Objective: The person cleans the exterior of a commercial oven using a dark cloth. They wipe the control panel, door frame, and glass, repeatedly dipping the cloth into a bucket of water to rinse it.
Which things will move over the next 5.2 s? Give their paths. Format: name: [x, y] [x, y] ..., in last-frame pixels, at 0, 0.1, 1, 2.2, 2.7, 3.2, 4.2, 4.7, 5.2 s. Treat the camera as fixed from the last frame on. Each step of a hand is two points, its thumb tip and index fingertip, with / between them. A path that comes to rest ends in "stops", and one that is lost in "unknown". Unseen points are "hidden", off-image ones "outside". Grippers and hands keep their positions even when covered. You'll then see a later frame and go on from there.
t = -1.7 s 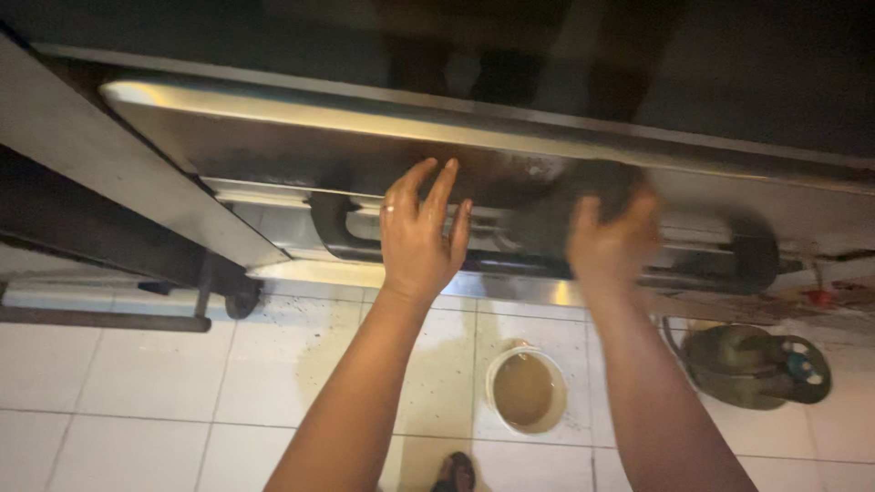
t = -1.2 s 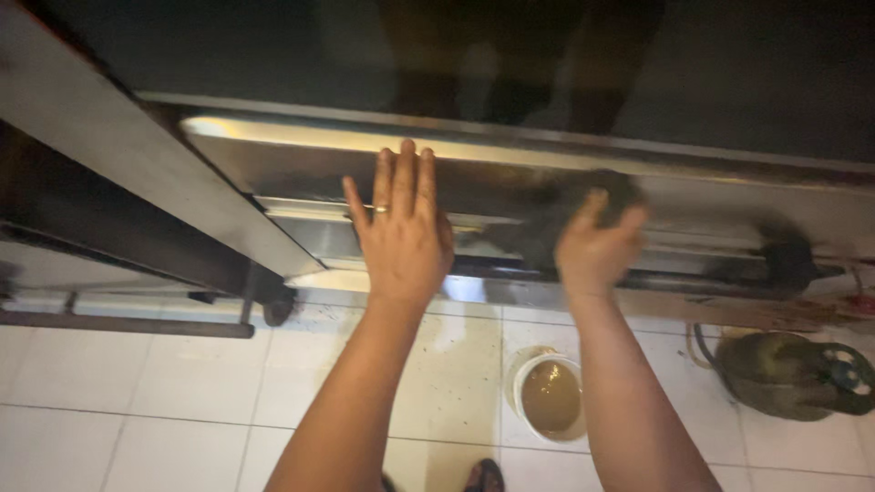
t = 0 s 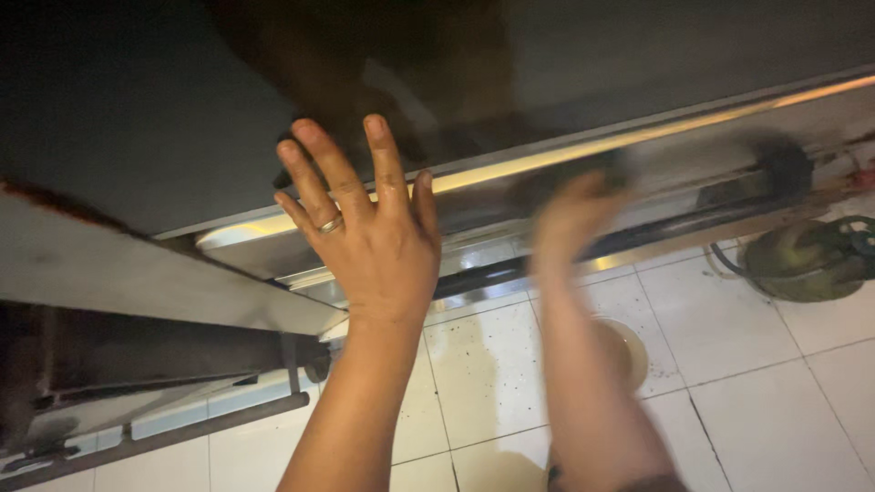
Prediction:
dark cleaning cloth: [574, 182] [494, 200] [652, 171] [615, 166] [637, 156] [700, 139] outside [757, 112] [712, 153]
left hand: [428, 175]/[373, 123] [443, 170]/[382, 121] [474, 166]/[452, 116] [458, 171]/[413, 115] [459, 150]/[374, 110] [519, 113]/[388, 96] [631, 105]/[527, 75] [676, 108]/[561, 74] [687, 112]/[581, 73]
right hand: [583, 176]/[608, 179] [478, 205]/[492, 184] [689, 180]/[706, 175] [626, 169]/[663, 167] [693, 181]/[681, 162] [624, 134]/[691, 131] outside [765, 99]/[770, 110] [704, 156]/[713, 164]

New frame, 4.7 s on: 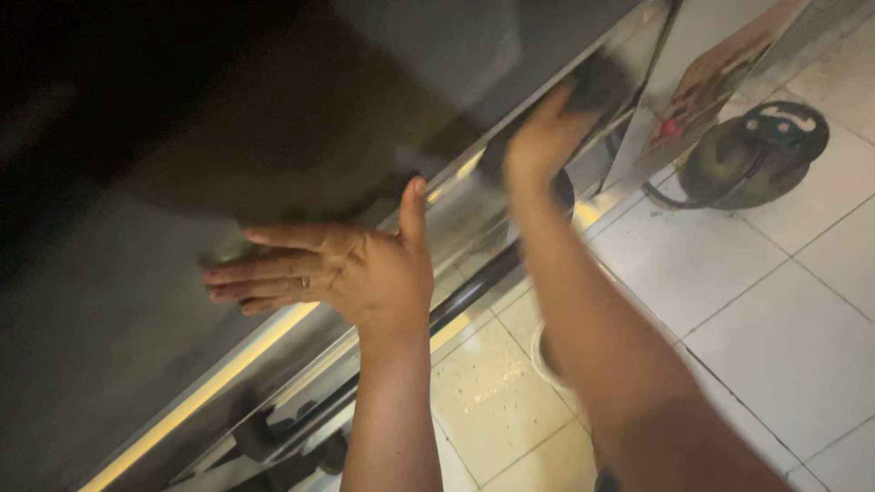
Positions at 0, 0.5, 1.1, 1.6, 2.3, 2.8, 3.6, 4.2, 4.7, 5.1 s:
dark cleaning cloth: [567, 102] [565, 141] [649, 77] [584, 147] [583, 162] [576, 168] [519, 186] [669, 21] [672, 37] [440, 234]
left hand: [416, 190]/[255, 244] [426, 190]/[264, 241] [441, 182]/[285, 220] [445, 177]/[286, 215] [451, 170]/[298, 193] [450, 171]/[306, 192] [452, 159]/[303, 182] [447, 164]/[306, 181] [441, 176]/[316, 190] [388, 206]/[259, 195]
right hand: [560, 94]/[583, 92] [557, 149]/[575, 147] [664, 56]/[652, 83] [604, 114]/[601, 138] [591, 135]/[610, 139] [591, 138]/[603, 148] [540, 158]/[560, 161] [652, 40]/[704, 38] [618, 58]/[675, 58] [438, 248]/[456, 236]

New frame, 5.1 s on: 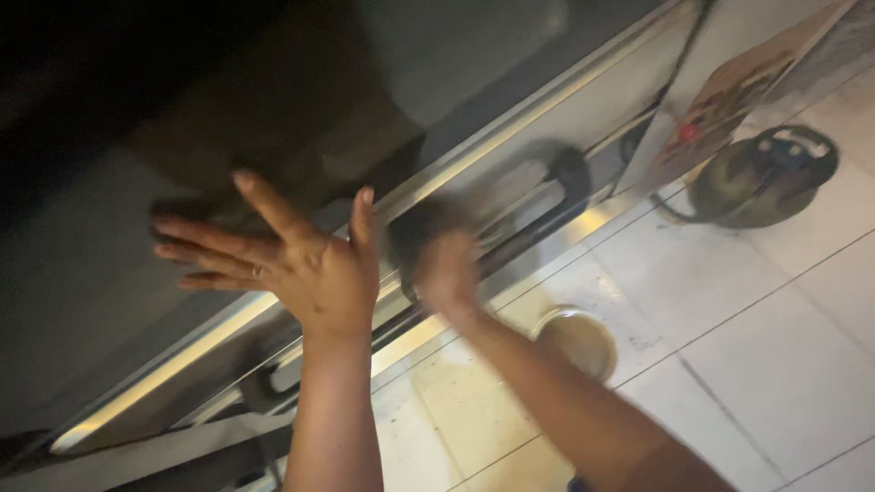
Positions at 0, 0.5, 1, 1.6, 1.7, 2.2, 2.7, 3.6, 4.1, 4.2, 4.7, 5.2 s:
dark cleaning cloth: [424, 235] [437, 240] [418, 270] [395, 284] [404, 277] [381, 309] [342, 333] [460, 248] [471, 310] [475, 290] [575, 347] [572, 341]
left hand: [369, 202]/[248, 185] [408, 208]/[336, 180] [386, 232]/[309, 206] [382, 249]/[321, 224] [383, 252]/[333, 223] [335, 296]/[259, 278] [309, 322]/[259, 300] [308, 319]/[243, 279] [453, 305]/[402, 274] [491, 306]/[452, 278] [557, 353]/[559, 329] [568, 380]/[565, 379]
right hand: [421, 248]/[439, 238] [462, 248]/[489, 244] [430, 269]/[450, 260] [393, 276]/[413, 271] [380, 289]/[394, 283] [340, 313]/[357, 281] [340, 327]/[358, 290] [463, 278]/[479, 236] [486, 311]/[480, 283] [520, 315]/[513, 289] [591, 326]/[588, 317] [576, 364]/[577, 358]

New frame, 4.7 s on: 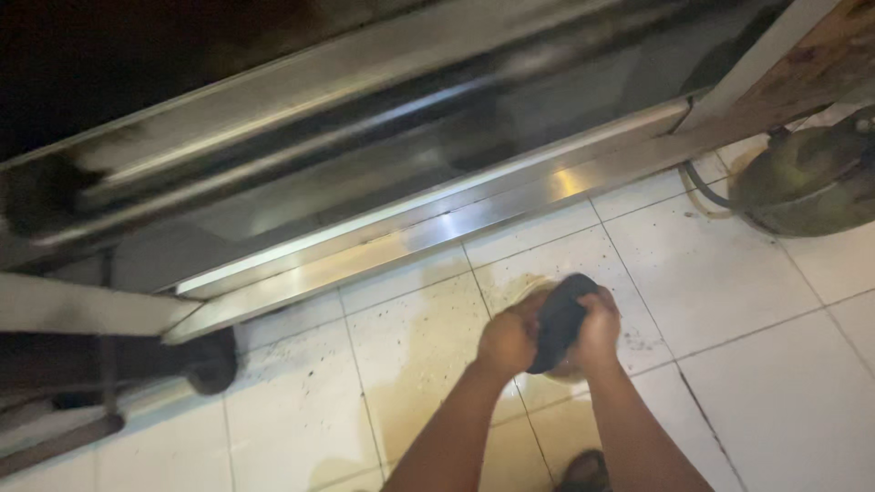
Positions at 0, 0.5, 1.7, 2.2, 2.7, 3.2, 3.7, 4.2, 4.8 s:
dark cleaning cloth: [561, 320] [550, 317] [512, 373] [497, 359] [499, 350] [499, 353] [501, 365] [497, 353] [491, 357]
left hand: [536, 322]/[546, 291] [536, 360]/[533, 359] [500, 389]/[489, 339] [483, 367]/[475, 354] [507, 395]/[499, 350] [489, 367]/[489, 353] [515, 379]/[517, 367] [512, 373]/[493, 358] [475, 334]/[477, 335]
right hand: [586, 298]/[584, 287] [547, 345]/[551, 339] [512, 363]/[516, 357] [501, 342]/[500, 345] [503, 325]/[490, 327] [489, 333]/[491, 336] [490, 338]/[492, 339] [510, 336]/[490, 347] [479, 331]/[474, 331]

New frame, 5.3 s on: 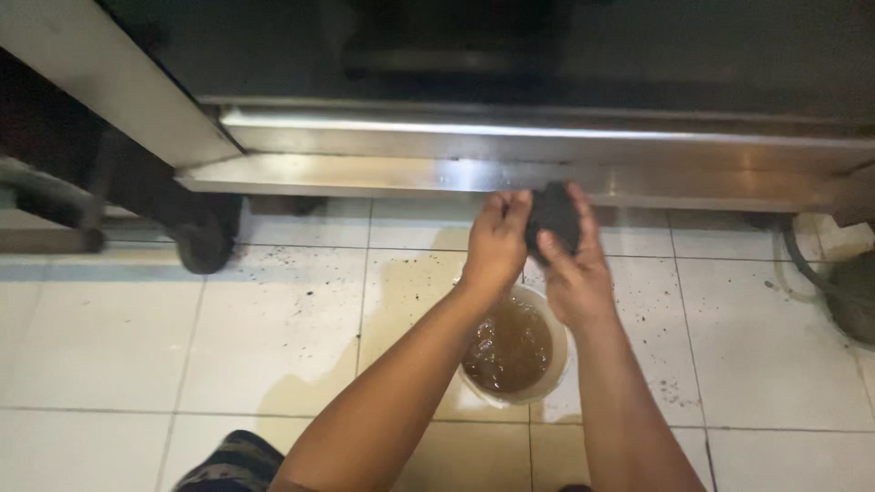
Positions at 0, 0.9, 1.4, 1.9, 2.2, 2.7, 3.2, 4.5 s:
dark cleaning cloth: [551, 221] outside outside outside outside outside outside outside
left hand: [525, 187]/[532, 195] outside outside unknown
right hand: [542, 235]/[573, 186] outside outside outside outside outside outside outside

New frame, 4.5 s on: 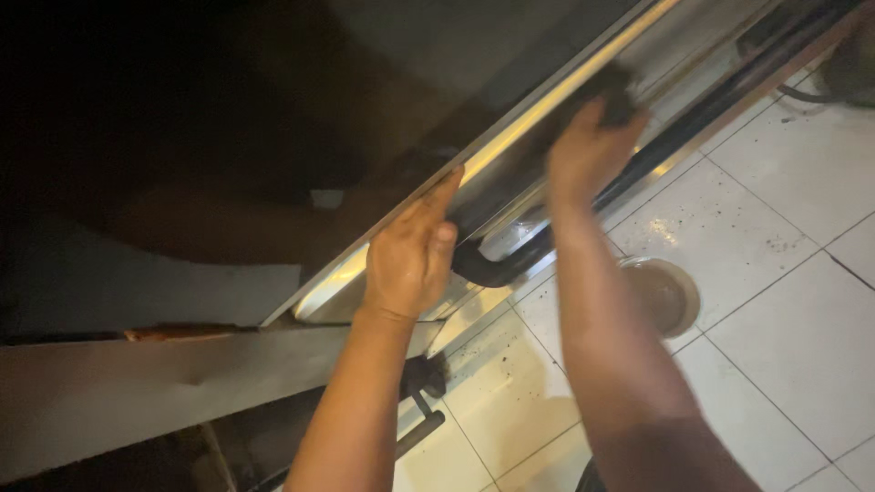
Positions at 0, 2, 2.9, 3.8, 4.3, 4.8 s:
dark cleaning cloth: [599, 98] hidden [474, 202] [407, 224] [454, 193] [491, 154]
left hand: [457, 228]/[453, 176] [418, 181]/[419, 126] [284, 261]/[299, 197] [230, 273]/[238, 192] [237, 273]/[243, 194] [233, 282]/[242, 199]
right hand: [601, 96]/[630, 96] [480, 216]/[480, 208] [448, 217]/[483, 200] [385, 248]/[408, 213] [431, 214]/[466, 193] [466, 182]/[514, 162]

